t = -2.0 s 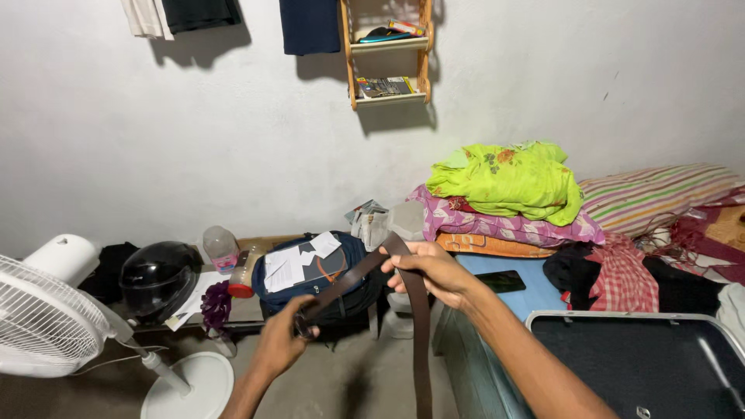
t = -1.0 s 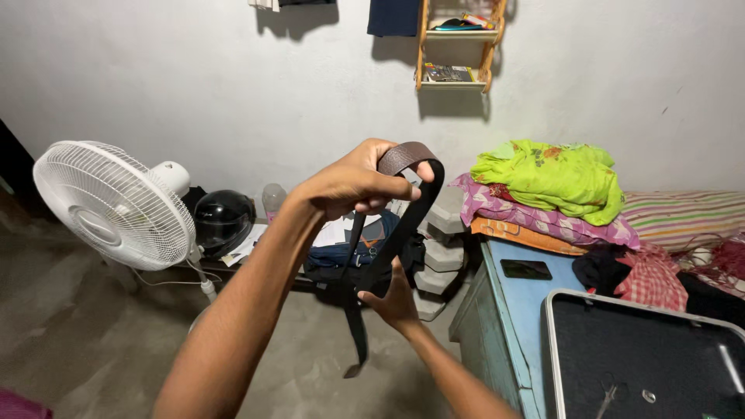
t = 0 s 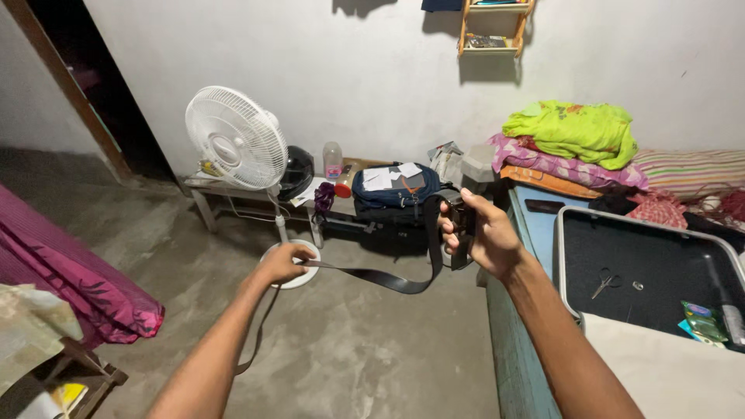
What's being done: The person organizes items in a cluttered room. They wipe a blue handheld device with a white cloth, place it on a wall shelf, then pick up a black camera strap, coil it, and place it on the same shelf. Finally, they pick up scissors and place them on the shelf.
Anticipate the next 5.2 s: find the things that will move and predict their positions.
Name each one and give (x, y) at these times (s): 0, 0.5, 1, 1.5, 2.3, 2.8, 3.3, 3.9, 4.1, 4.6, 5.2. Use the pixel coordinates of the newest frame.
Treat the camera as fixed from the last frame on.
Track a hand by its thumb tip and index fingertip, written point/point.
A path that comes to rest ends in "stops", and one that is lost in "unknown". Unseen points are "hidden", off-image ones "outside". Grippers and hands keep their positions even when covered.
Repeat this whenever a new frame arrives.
dark leather belt: (407, 285) (376, 310) (417, 298) (501, 306) (511, 314) (531, 321) (555, 302) (571, 287) (587, 275) (570, 288) (594, 267)
left hand: (308, 270)/(314, 254) (365, 314)/(368, 282) (403, 293)/(408, 279) (496, 313)/(492, 291) (523, 315)/(517, 292) (536, 314)/(532, 310) (532, 299)/(545, 303) (564, 300)/(554, 249) (587, 290)/(573, 252) (573, 255)/(562, 269) (604, 277)/(585, 267)
right hand: (470, 192)/(449, 216) (375, 278)/(357, 299) (459, 338)/(429, 286) (516, 302)/(494, 286) (517, 329)/(513, 289) (534, 341)/(536, 303) (570, 313)/(583, 293) (596, 307)/(588, 259) (605, 298)/(600, 259) (588, 292)/(608, 286) (608, 302)/(609, 246)

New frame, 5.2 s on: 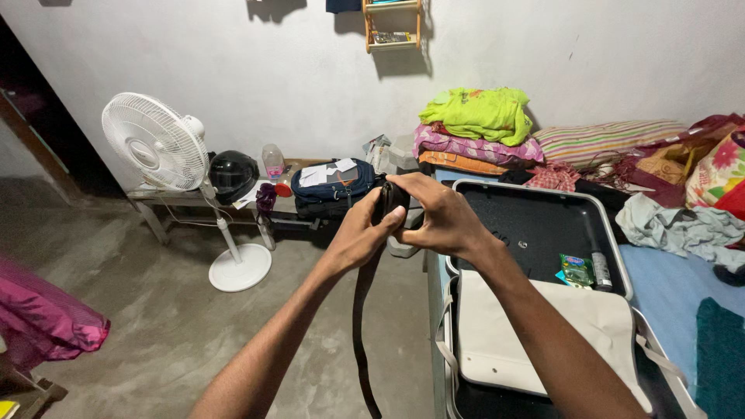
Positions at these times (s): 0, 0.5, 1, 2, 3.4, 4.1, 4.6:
dark leather belt: (391, 203) (406, 200) (407, 201) (408, 209) (408, 210) (418, 203) (412, 226)
left hand: (401, 211)/(398, 207) (400, 196)/(414, 209) (384, 187)/(411, 197) (387, 183)/(414, 212) (387, 200)/(419, 213) (395, 202)/(417, 204) (394, 207)/(403, 227)
right hand: (398, 229)/(391, 180) (399, 213)/(417, 177) (411, 223)/(424, 191) (385, 230)/(417, 181) (398, 242)/(415, 183) (412, 217)/(425, 174) (404, 261)/(392, 187)

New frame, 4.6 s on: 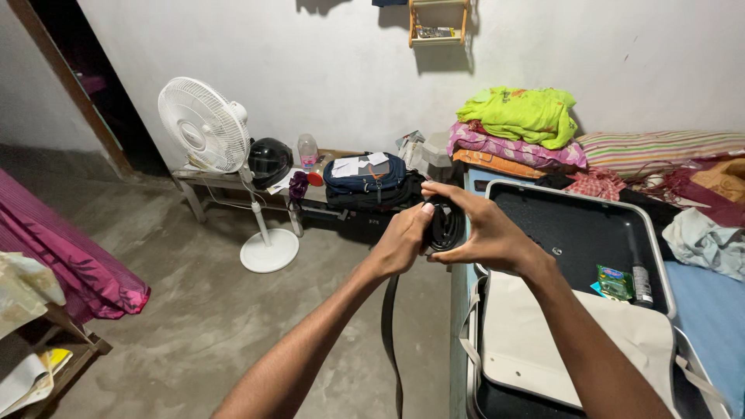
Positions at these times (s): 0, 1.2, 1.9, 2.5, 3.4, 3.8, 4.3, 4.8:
dark leather belt: (443, 223) (452, 214) (438, 224) (442, 225) (442, 228) (429, 219) (433, 216) (424, 204)
left hand: (427, 204)/(433, 225) (423, 197)/(452, 210) (424, 203)/(447, 219) (419, 204)/(437, 224) (423, 206)/(436, 223) (409, 190)/(436, 199) (411, 203)/(432, 216) (393, 187)/(428, 195)
right hand: (433, 258)/(428, 183) (433, 225)/(463, 194) (436, 258)/(440, 195) (438, 251)/(441, 197) (443, 264)/(432, 194) (413, 254)/(435, 186) (435, 247)/(430, 177) (412, 229)/(432, 181)

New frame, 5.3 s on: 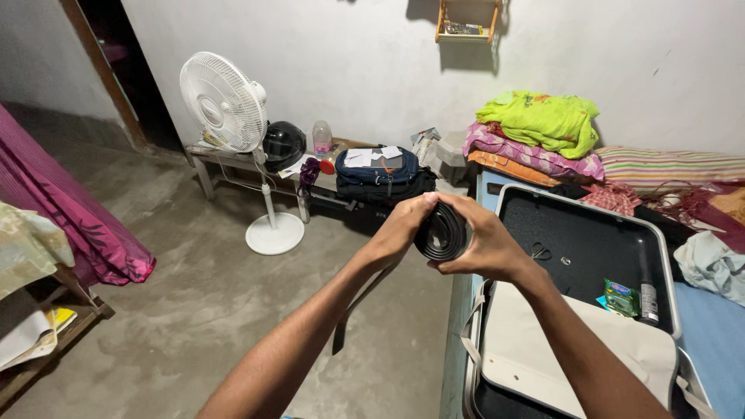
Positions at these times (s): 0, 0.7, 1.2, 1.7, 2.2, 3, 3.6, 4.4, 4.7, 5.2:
dark leather belt: (441, 232) (436, 227) (436, 205) (445, 212) (446, 242) (452, 220) (408, 193) (374, 124) (377, 92) (417, 49)
left hand: (431, 193)/(448, 209) (418, 199)/(438, 227) (412, 198)/(438, 218) (414, 194)/(448, 203) (431, 210)/(447, 229) (423, 187)/(445, 223) (401, 180)/(428, 189) (382, 133)/(383, 154) (391, 106)/(391, 128) (429, 62)/(434, 86)
right hand: (436, 268)/(432, 193) (424, 262)/(432, 192) (428, 238)/(452, 179) (440, 240)/(462, 193) (437, 271)/(442, 191) (440, 257)/(450, 192) (404, 232)/(427, 169) (384, 164)/(389, 124) (386, 130)/(388, 101) (420, 89)/(427, 68)

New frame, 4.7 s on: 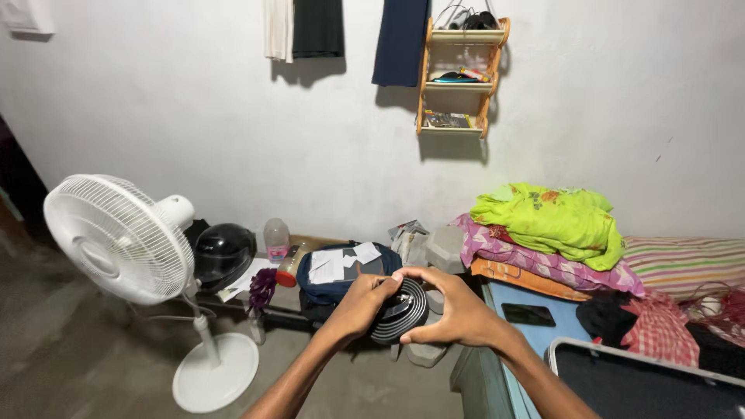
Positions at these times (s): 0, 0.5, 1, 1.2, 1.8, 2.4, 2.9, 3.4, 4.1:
dark leather belt: (398, 310) (426, 184) (440, 104) (453, 64) (432, 64) (437, 55) stops
left hand: (397, 273)/(397, 298) (428, 177)/(434, 204) (439, 128)/(436, 131) (425, 99)/(423, 98) (416, 103)/(417, 88) (408, 100)/(409, 80) (408, 174)/(411, 174) (447, 283)/(451, 281) outside
right hand: (407, 342)/(397, 276) (427, 225)/(428, 189) (441, 144)/(446, 114) (453, 106)/(467, 77) (431, 88)/(441, 74) (439, 79)/(448, 65) (500, 182)/(498, 178) (581, 342)/(575, 331) outside

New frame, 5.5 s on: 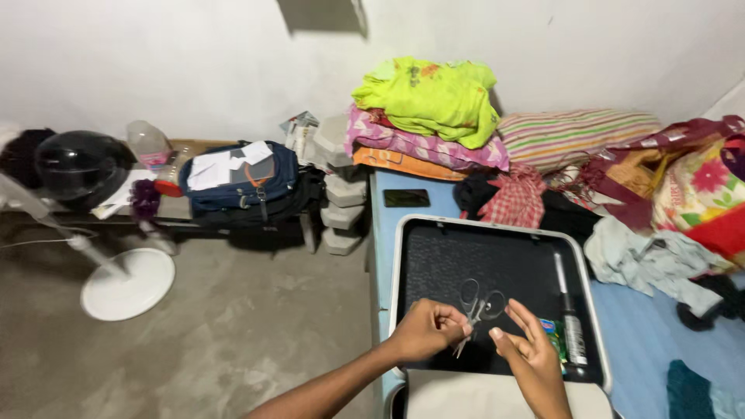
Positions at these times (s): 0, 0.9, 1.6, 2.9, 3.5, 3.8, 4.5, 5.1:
small black-handled scissors: (476, 312) (158, 186) (260, 147) (253, 150) stops
small white remote with colored buttons: hidden hidden hidden hidden hidden hidden (492, 290) (374, 85)
left hand: (468, 329)/(465, 332) (146, 203)/(143, 196) (136, 153)/(136, 165) (171, 179)/(180, 184) (274, 241)/(281, 246) (351, 282)/(353, 288) (377, 272)/(375, 278) (267, 123)/(273, 137)
right hand: (498, 338)/(511, 310) (203, 186)/(207, 189) (273, 149)/(273, 154) (325, 191)/(325, 194) (489, 373)/(491, 365) (495, 363)/(518, 360) (510, 271)/(487, 257) (369, 61)/(363, 72)

